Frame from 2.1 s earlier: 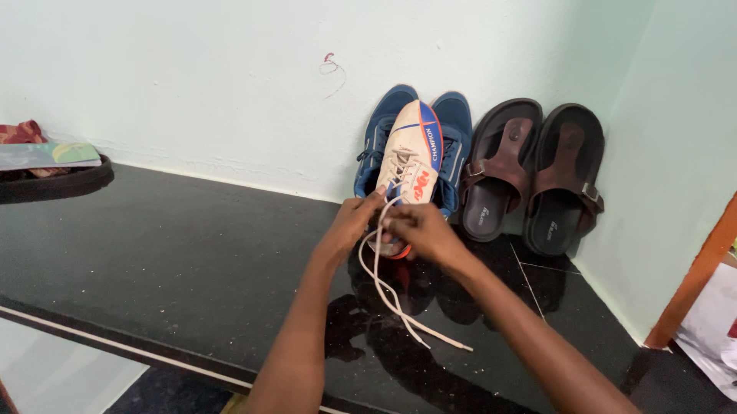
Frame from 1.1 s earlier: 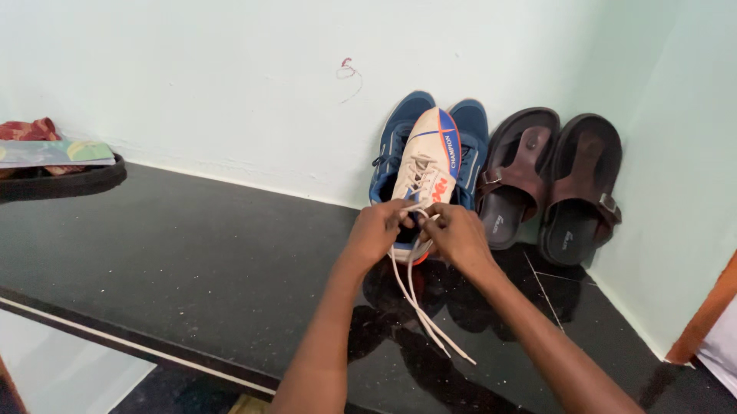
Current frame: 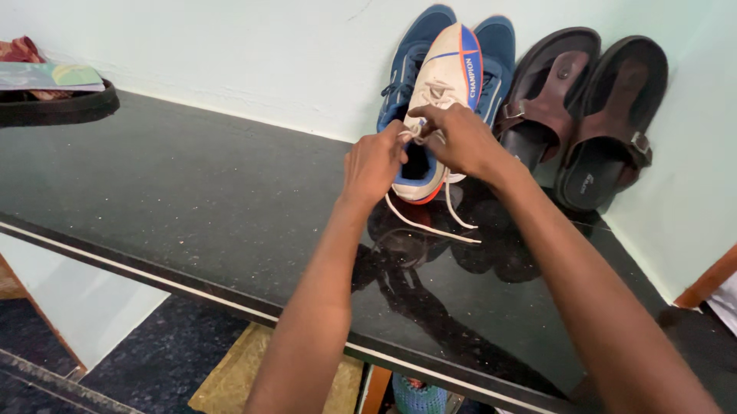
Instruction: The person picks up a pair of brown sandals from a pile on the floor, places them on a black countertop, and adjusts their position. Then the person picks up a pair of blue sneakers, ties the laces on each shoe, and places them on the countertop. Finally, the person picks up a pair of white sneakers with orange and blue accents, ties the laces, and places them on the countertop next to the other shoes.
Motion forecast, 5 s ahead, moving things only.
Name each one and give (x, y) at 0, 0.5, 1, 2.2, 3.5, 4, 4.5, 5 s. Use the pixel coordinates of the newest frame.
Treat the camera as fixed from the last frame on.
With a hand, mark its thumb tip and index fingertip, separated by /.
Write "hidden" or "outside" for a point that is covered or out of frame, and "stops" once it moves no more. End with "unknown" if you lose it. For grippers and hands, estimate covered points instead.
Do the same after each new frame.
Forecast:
left hand: (403, 137)/(404, 137) (397, 132)/(399, 137) (397, 136)/(405, 135) (393, 129)/(393, 120) (379, 131)/(374, 125) (401, 127)/(395, 119) (396, 124)/(394, 123) (392, 122)/(391, 122)
right hand: (424, 138)/(411, 111) (440, 129)/(428, 113) (464, 140)/(460, 132) (433, 147)/(446, 147) (475, 162)/(482, 161) (418, 143)/(444, 147) (440, 138)/(446, 138) (450, 149)/(454, 148)

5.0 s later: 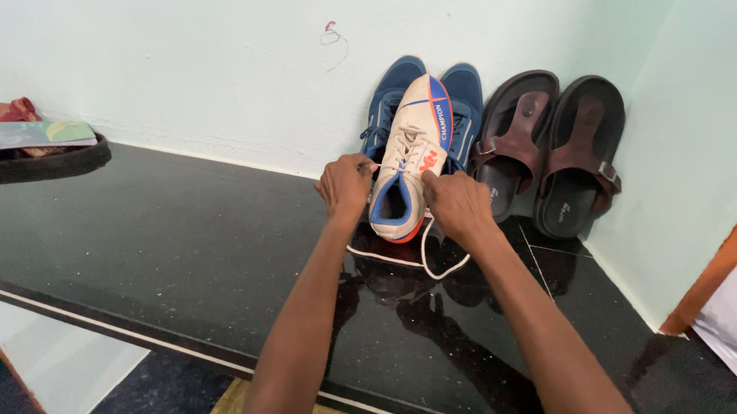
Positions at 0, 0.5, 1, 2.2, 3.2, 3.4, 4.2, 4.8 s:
left hand: (372, 164)/(371, 165) (374, 177)/(372, 176) (353, 148)/(358, 166) (368, 142)/(369, 131) (373, 153)/(374, 148) (364, 150)/(366, 149) (372, 159)/(379, 174) (375, 162)/(382, 167)
right hand: (427, 188)/(431, 187) (426, 186)/(433, 188) (443, 172)/(439, 187) (436, 129)/(428, 124) (383, 157)/(386, 140) (380, 157)/(385, 134) (390, 157)/(390, 151) (404, 158)/(407, 153)

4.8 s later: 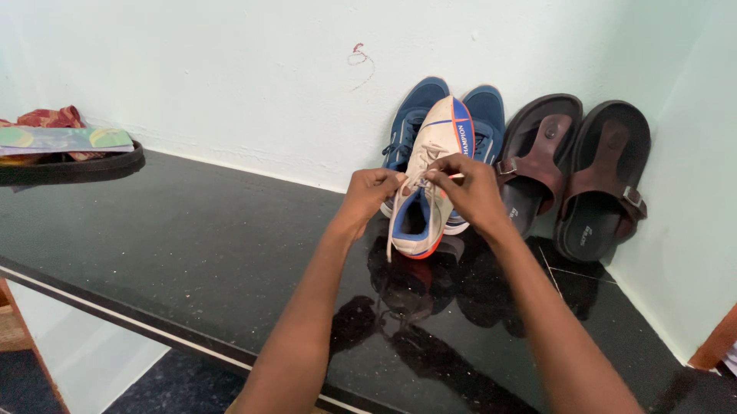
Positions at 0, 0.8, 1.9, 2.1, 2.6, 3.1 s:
left hand: (401, 178)/(407, 183) (372, 188)/(373, 190) (393, 196)/(407, 177) (398, 198)/(413, 176) (403, 188)/(413, 181) (407, 186)/(409, 179)
right hand: (431, 175)/(433, 170) (479, 194)/(485, 191) (442, 200)/(452, 193) (442, 202)/(452, 193) (447, 190)/(450, 184) (439, 191)/(443, 188)

